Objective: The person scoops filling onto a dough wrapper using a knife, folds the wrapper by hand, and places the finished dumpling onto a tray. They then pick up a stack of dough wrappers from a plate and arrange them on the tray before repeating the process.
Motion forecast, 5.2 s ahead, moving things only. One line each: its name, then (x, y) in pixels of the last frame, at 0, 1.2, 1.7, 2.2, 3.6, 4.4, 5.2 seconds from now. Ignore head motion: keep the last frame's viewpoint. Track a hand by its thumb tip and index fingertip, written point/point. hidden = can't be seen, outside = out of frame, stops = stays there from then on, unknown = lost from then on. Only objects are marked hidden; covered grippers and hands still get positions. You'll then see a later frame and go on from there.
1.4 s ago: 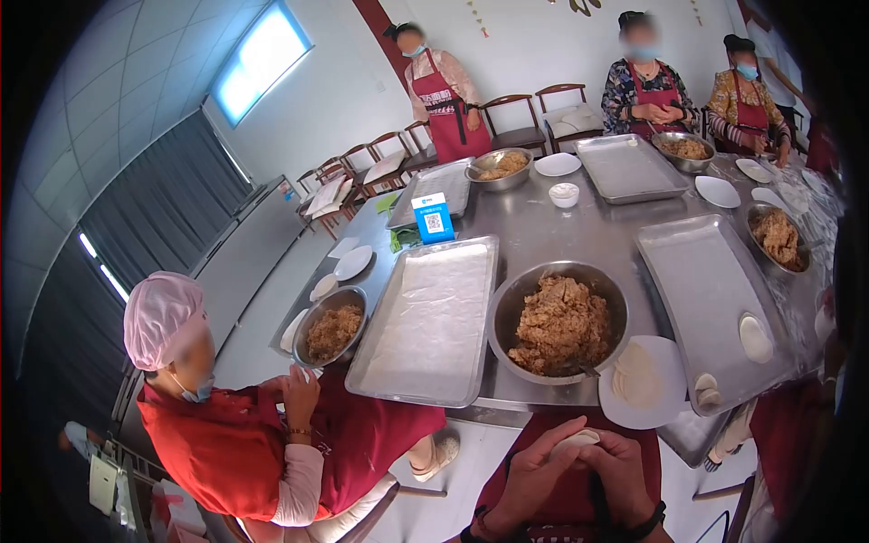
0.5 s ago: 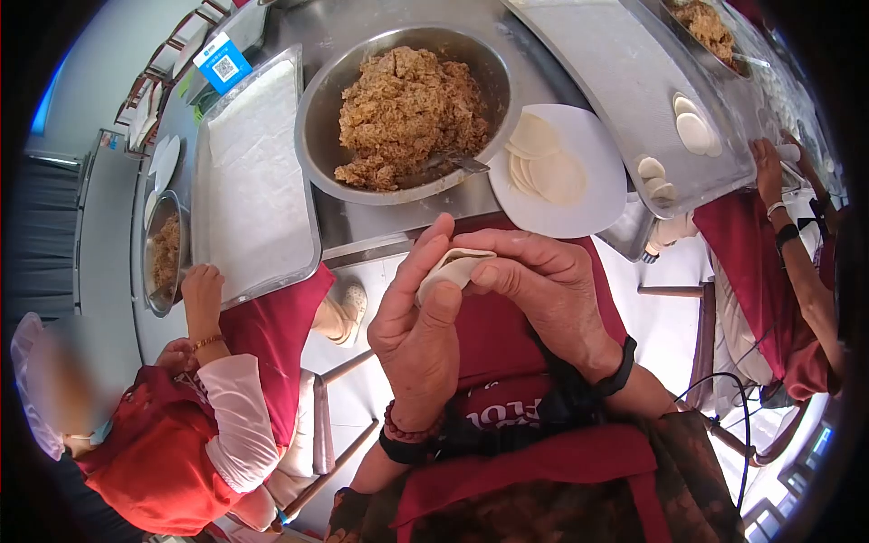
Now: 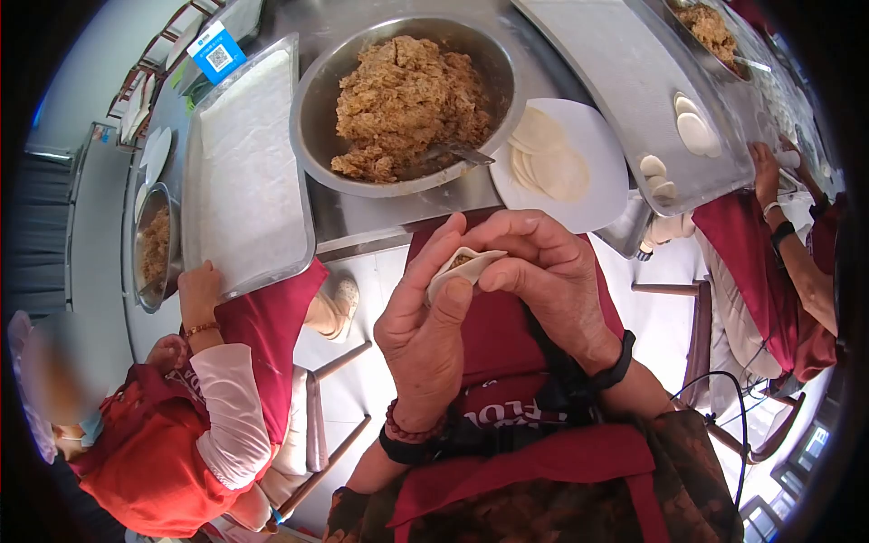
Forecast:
folded dumpling: (463, 269) (457, 303) (453, 318) (452, 300) (478, 287) stops
left hand: (460, 284)/(447, 231) (419, 269)/(479, 260) (415, 263)/(480, 273) (382, 258)/(477, 264) (452, 268)/(486, 261) (451, 261)/(492, 257) (420, 247)/(498, 252)
right hand: (488, 265)/(474, 232) (482, 295)/(477, 279) (475, 308)/(466, 301) (475, 300)/(467, 281) (471, 296)/(470, 267) (482, 291)/(480, 274) (483, 299)/(470, 279)

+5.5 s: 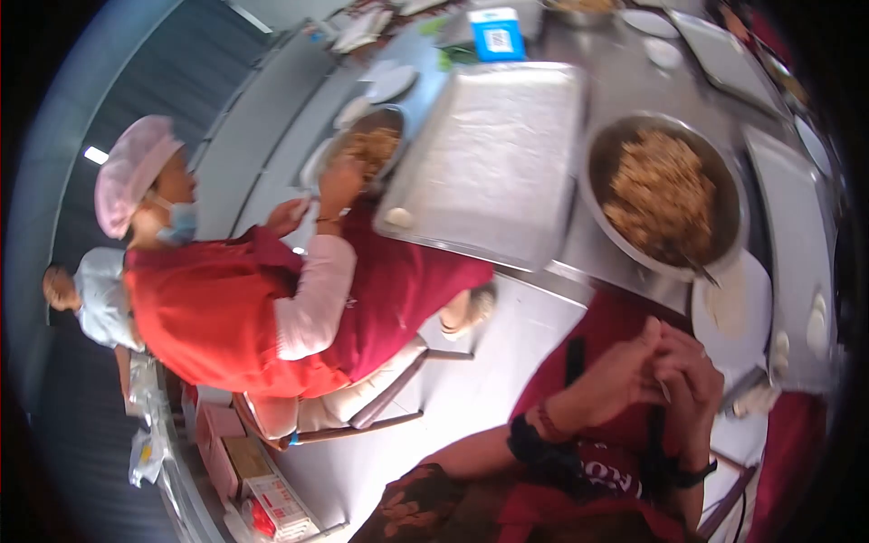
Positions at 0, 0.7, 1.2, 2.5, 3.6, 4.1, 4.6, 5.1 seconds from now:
folded dumpling: (661, 384) (674, 368) (687, 366) (695, 364) (696, 362) (693, 368) (690, 373) (702, 370)
left hand: (643, 319)/(679, 344) (653, 315)/(690, 341) (668, 311)/(701, 338) (682, 345)/(702, 347) (680, 342)/(703, 339) (673, 327)/(704, 345) (670, 319)/(705, 350) (672, 322)/(711, 346)
right hand: (661, 372)/(660, 366) (666, 383)/(671, 357) (681, 375)/(687, 358) (691, 377)/(697, 352) (692, 376)/(701, 360) (674, 396)/(684, 376) (688, 387)/(695, 366) (700, 381)/(705, 362)

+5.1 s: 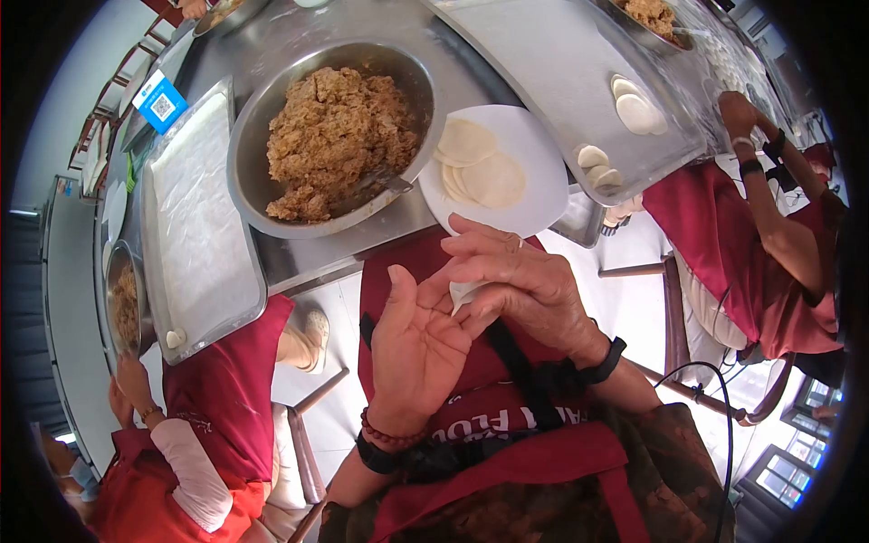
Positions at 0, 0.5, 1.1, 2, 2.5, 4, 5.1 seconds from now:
folded dumpling: (466, 291) (478, 279) (506, 299) (569, 164) (584, 124) (578, 138) (578, 138)
round dough wrapper: (494, 179) (494, 179) (494, 179) (494, 179) (494, 179) (473, 173) (417, 269)
left hand: (388, 272)/(460, 255) (409, 266)/(464, 242) (433, 268)/(482, 258) (492, 254)/(537, 257) (502, 245)/(537, 251) (441, 268)/(476, 266) (395, 266)/(416, 237)
right hand: (469, 307)/(458, 283) (474, 313)/(475, 286) (519, 305)/(505, 278) (612, 150)/(598, 137) (585, 115)/(577, 114) (466, 122)/(471, 118) (442, 260)/(442, 248)

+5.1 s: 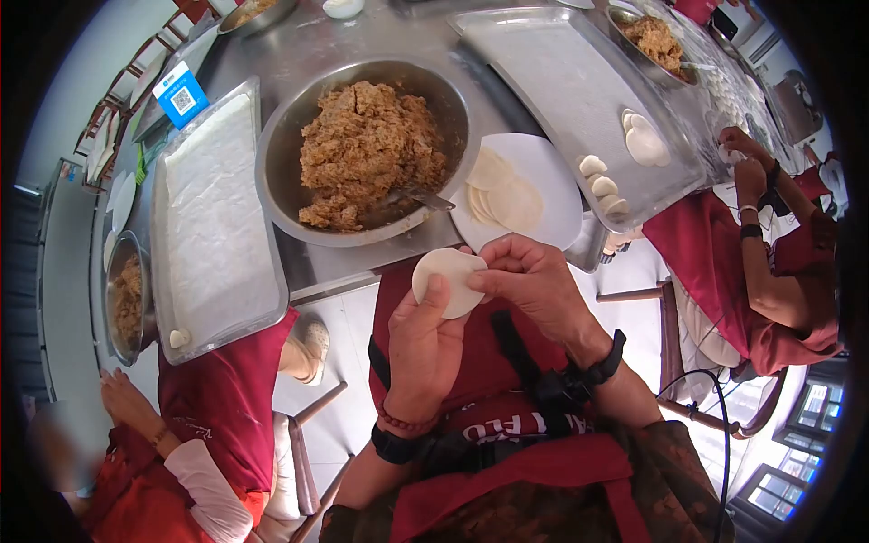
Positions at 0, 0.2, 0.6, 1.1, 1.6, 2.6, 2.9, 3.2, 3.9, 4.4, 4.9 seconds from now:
round dough wrapper: (448, 282) (448, 286) (456, 300) (464, 303) (455, 298) (444, 305) (427, 304) (399, 314) (393, 303) (390, 298) (382, 286)
metal filling knife: (428, 198) (428, 198) (428, 198) (428, 198) (428, 198) (428, 198) (428, 198) (428, 198) (409, 176) (407, 194) (426, 191)
left hand: (435, 277)/(451, 252) (434, 284)/(456, 262) (449, 299)/(459, 272) (460, 309)/(469, 280) (439, 300)/(454, 277) (421, 308)/(442, 280) (401, 309)/(429, 280) (368, 310)/(395, 284) (356, 289)/(382, 270) (355, 287)/(380, 266) (340, 276)/(372, 255)
right hand: (477, 274)/(473, 263) (473, 275)/(472, 268) (472, 289)/(469, 284) (484, 302)/(479, 287) (487, 320)/(494, 277) (463, 380)/(459, 294) (479, 306)/(489, 251) (449, 233)/(456, 180) (419, 182)/(417, 168) (405, 201)/(409, 193) (419, 192)/(420, 192)

